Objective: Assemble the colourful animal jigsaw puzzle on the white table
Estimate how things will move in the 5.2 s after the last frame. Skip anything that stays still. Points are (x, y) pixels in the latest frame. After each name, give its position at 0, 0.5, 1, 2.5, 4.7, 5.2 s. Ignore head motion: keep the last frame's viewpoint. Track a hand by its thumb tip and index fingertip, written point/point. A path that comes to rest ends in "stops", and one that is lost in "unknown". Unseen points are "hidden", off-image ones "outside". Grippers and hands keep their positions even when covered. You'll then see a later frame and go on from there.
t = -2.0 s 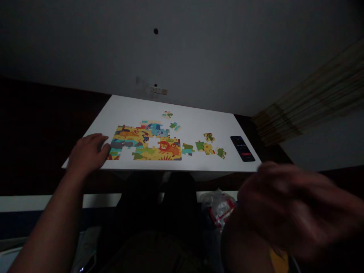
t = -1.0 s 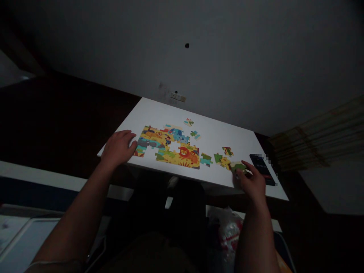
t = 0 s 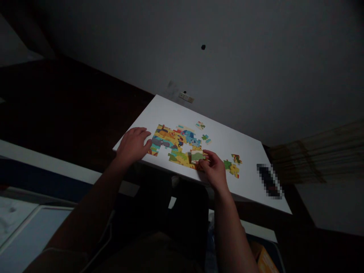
green tree puzzle piece: (197, 158) (183, 158) (189, 158) (219, 162) hidden (163, 120)
right hand: (198, 159)/(202, 152) (184, 157)/(182, 153) (190, 158)/(192, 152) (216, 162)/(219, 161) unknown

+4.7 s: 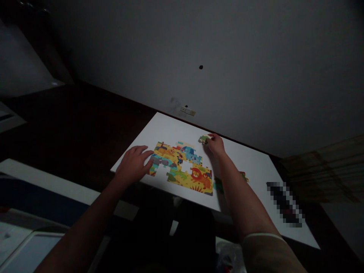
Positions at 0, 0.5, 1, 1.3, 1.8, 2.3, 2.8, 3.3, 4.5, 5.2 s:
pale sky puzzle piece: (206, 144) (206, 144) (206, 144) (206, 144) (206, 144) (206, 144) (206, 144) (206, 144) hidden (198, 144)

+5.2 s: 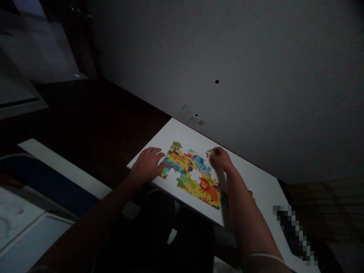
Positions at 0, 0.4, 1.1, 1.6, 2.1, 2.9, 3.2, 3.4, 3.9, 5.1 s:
pale sky puzzle piece: (210, 154) (191, 146) (182, 147) (183, 147) (186, 150) (189, 150) stops
teal and green puzzle piece: (225, 199) (225, 199) (225, 199) (225, 199) (225, 199) (225, 199) (225, 199) (225, 199) (227, 198) (235, 205)
right hand: (209, 152)/(213, 152) (189, 151)/(187, 143) (187, 152)/(176, 146) (186, 151)/(177, 146) (184, 151)/(182, 148) (204, 155)/(201, 145) (245, 191)/(238, 183) (249, 204)/(242, 197) (225, 203)/(226, 193) (234, 203)/(231, 200)

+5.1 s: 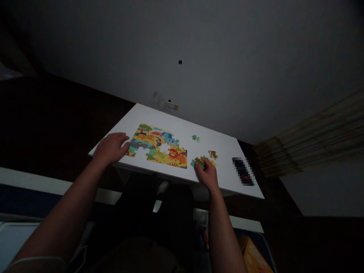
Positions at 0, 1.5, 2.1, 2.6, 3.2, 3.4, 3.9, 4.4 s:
right hand: (196, 162)/(196, 162) (197, 162)/(196, 163) (196, 162)/(196, 163) (196, 162)/(196, 163) (196, 162)/(196, 163) (196, 162)/(196, 163) (201, 160)/(201, 158) (202, 159)/(204, 159)

